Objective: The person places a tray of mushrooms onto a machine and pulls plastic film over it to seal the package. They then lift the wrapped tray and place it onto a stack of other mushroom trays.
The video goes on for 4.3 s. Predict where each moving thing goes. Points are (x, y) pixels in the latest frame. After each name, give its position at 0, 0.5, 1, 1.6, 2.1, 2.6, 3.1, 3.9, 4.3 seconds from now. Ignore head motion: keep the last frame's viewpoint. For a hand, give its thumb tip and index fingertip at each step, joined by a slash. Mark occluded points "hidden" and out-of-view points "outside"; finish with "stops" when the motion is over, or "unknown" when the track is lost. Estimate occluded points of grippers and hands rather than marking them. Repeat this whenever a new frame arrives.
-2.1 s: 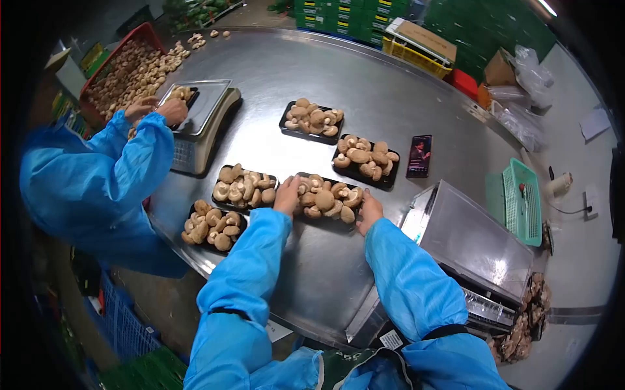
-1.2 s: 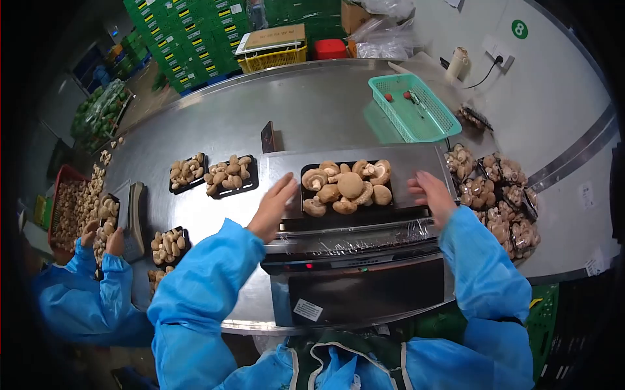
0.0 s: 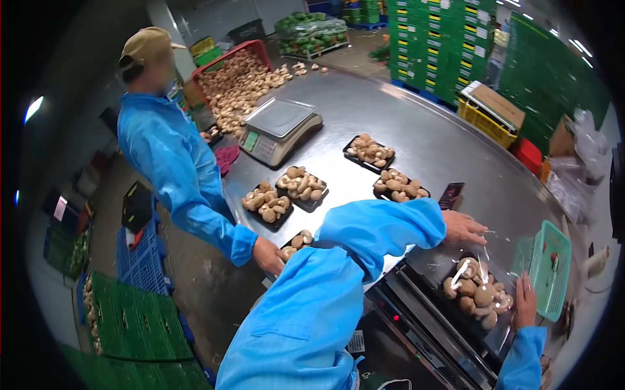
black tray of mushrooms: (477, 292) (477, 292) (419, 364) (403, 364) (389, 387) outside outside outside outside
clear plastic wrapping film: (483, 273) (480, 277) (420, 353) (403, 354) (386, 373) (434, 319) stops
left hand: (460, 239)/(484, 241) (463, 249)/(480, 245) (411, 327)/(418, 333) (380, 334)/(379, 334) (390, 347)/(385, 343) (394, 388)/(394, 389) outside outside (290, 241)/(288, 233)
right hand: (523, 303)/(521, 279) (512, 302)/(513, 282) (460, 375)/(450, 371) (442, 382)/(439, 381) outside outside outside unknown

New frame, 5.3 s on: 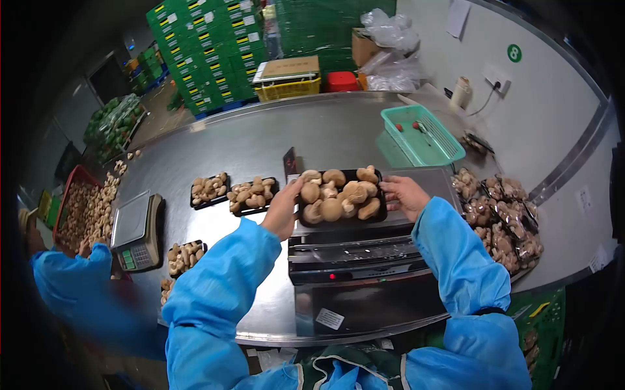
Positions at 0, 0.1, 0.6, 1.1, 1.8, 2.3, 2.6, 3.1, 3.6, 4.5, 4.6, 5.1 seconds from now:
black tray of mushrooms: (340, 196) (364, 193) (372, 198) (372, 198) (372, 198) (384, 273) (374, 299) (386, 328) (408, 343) (411, 338) (418, 339) (486, 210)
clear plastic wrapping film: (356, 253) (356, 253) (356, 253) (378, 243) (364, 190) (378, 268) (372, 297) (388, 319) (381, 249) stops
left hand: (298, 177)/(310, 179) (326, 175)/(332, 178) (309, 244)/(330, 235) (328, 249)/(337, 248) (326, 176)/(342, 163) (335, 259)/(348, 266) (324, 299)/(334, 298) (331, 312)/(328, 317) (405, 318)/(410, 319) (419, 314)/(428, 304) (418, 318)/(425, 315) (243, 302)/(239, 293)
right hand: (381, 183)/(376, 183) (400, 182)/(395, 183) (450, 230)/(433, 226) (432, 219)/(432, 219) (410, 167)/(397, 158) (429, 248)/(421, 254) (437, 276)/(425, 279) (449, 311)/(445, 318) (429, 342)/(433, 336) (433, 324)/(421, 321) (443, 320)/(431, 319) (490, 197)/(484, 194)

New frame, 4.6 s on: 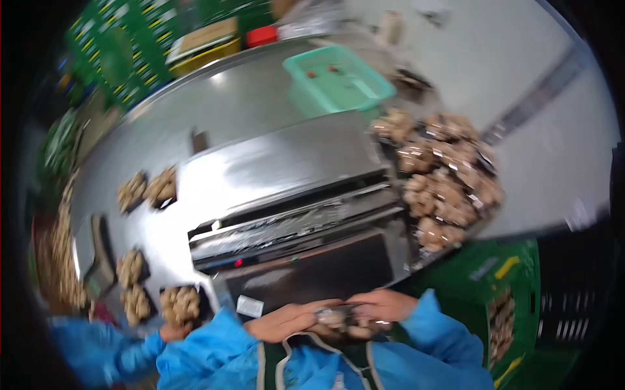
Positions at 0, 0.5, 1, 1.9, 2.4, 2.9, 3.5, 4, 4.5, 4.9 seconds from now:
black tray of mushrooms: (347, 323) (421, 157) stops
black tray of mushrooms: (182, 304) (182, 304) (186, 302) (254, 180) (254, 180) (254, 180) (255, 185) (285, 290) (299, 296) (324, 299)
clear plastic wrapping film: (298, 224) (298, 224) (298, 224) (298, 224) (283, 225) (248, 124) (269, 183) (292, 281) (300, 287) (290, 229)
left hand: (315, 317)/(334, 307) (167, 305)/(164, 296) (161, 298)/(166, 295) (198, 194)/(203, 187) (213, 240)/(219, 233) (163, 152)/(175, 126) (204, 181)/(218, 177) (237, 297)/(246, 292) (240, 299)/(242, 305) (282, 274)/(278, 276)
right hand: (361, 310)/(350, 305) (414, 145)/(408, 141) (197, 301)/(197, 294) (322, 169)/(317, 163) (332, 200)/(327, 195) (312, 110)/(285, 95) (300, 157)/(292, 155) (349, 259)/(339, 261) (364, 272)/(364, 279) (378, 289)/(376, 288)

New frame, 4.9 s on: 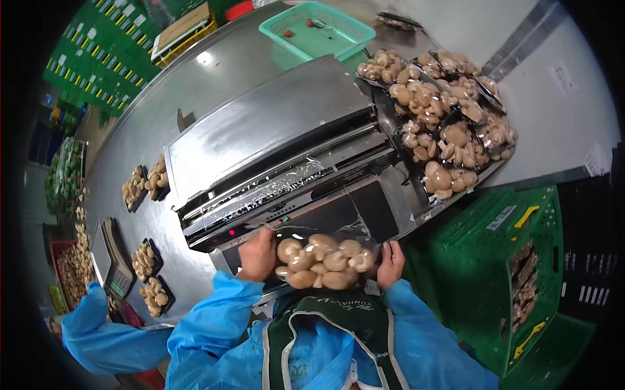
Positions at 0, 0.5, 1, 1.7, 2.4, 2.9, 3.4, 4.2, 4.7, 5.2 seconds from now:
black tray of mushrooms: (323, 261) (325, 331) (296, 325) (480, 86) hidden hidden (470, 81) stops
black tray of mushrooms: (158, 176) (158, 176) (158, 176) (158, 176) (158, 176) (158, 177) (167, 145) (225, 144) stops
clear plastic wrapping film: (283, 185) (283, 185) (283, 185) (283, 185) (283, 185) (283, 185) (283, 185) (283, 185) (267, 191) (256, 195)
left hand: (275, 238)/(271, 240) (289, 322)/(319, 297) (263, 318)/(281, 311) (248, 266)/(261, 232) (140, 195)/(145, 195) (135, 190)/(143, 188) (131, 160)/(144, 152) (181, 221)/(187, 207) (199, 220)/(201, 212) (187, 166)/(190, 156)
right hand: (383, 246)/(381, 244) (348, 306)/(345, 307) (310, 336)/(285, 307) (517, 94)/(500, 87) (156, 149)/(159, 150) (169, 158)/(171, 158) (193, 121)/(199, 115) (337, 156)/(310, 157) (325, 158)/(308, 157) (273, 128)/(281, 123)

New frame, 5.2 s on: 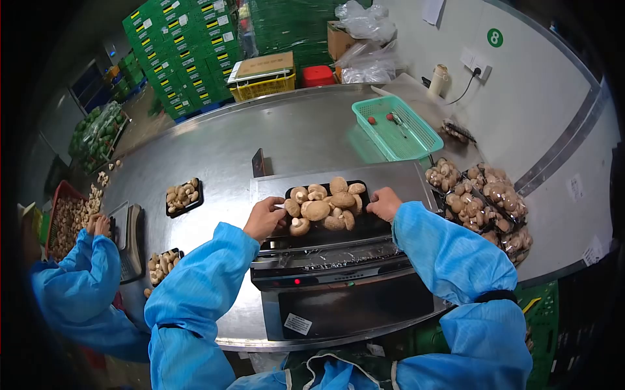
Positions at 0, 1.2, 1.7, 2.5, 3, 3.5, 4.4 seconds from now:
black tray of mushrooms: (327, 207) (325, 198) (326, 201) (329, 204) (329, 204) (329, 204) (344, 319)
clear plastic wrapping film: (337, 259) (337, 259) (337, 259) (337, 259) (347, 247) (330, 151) (345, 314)
left hand: (284, 211)/(285, 203) (290, 196)/(288, 196) (289, 199)/(290, 196) (274, 225)/(278, 214) (287, 254)/(292, 250) (265, 160)/(288, 142) (296, 307)/(306, 312)
right hand: (365, 208)/(371, 205) (375, 222)/(366, 219) (364, 232)/(365, 230) (412, 234)/(396, 226) (398, 227)/(397, 228) (392, 152)/(372, 139) (391, 289)/(382, 291)

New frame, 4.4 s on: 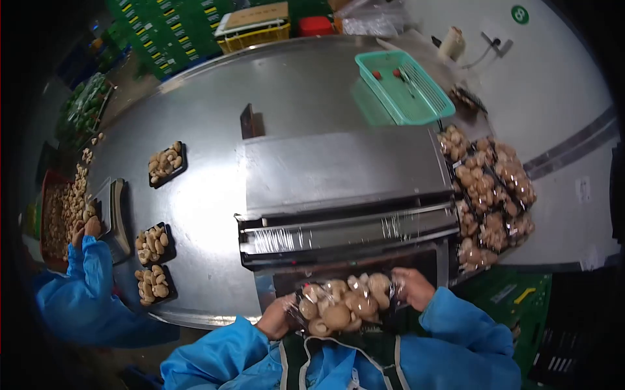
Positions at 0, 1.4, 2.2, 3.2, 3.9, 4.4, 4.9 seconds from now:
black tray of mushrooms: (345, 303) (380, 369) (373, 334) (531, 176) (539, 179) stops
black tray of mushrooms: (92, 214) (92, 214) (92, 214) (92, 214) (208, 279) (234, 196) (338, 176)
clear plastic wrapping film: (345, 292) (360, 220) stops
left hand: (293, 290)/(304, 294) (379, 358)/(392, 343) (367, 316)/(373, 302) (284, 301)/(286, 283) (178, 279)/(184, 275) (173, 197)/(192, 186) (271, 199)/(273, 180)
right hand: (397, 273)/(386, 273) (411, 359)/(402, 361) (423, 325)/(397, 318) (550, 169)/(547, 163) (212, 280)/(218, 272) (284, 190)/(283, 179) (422, 207)/(416, 190)

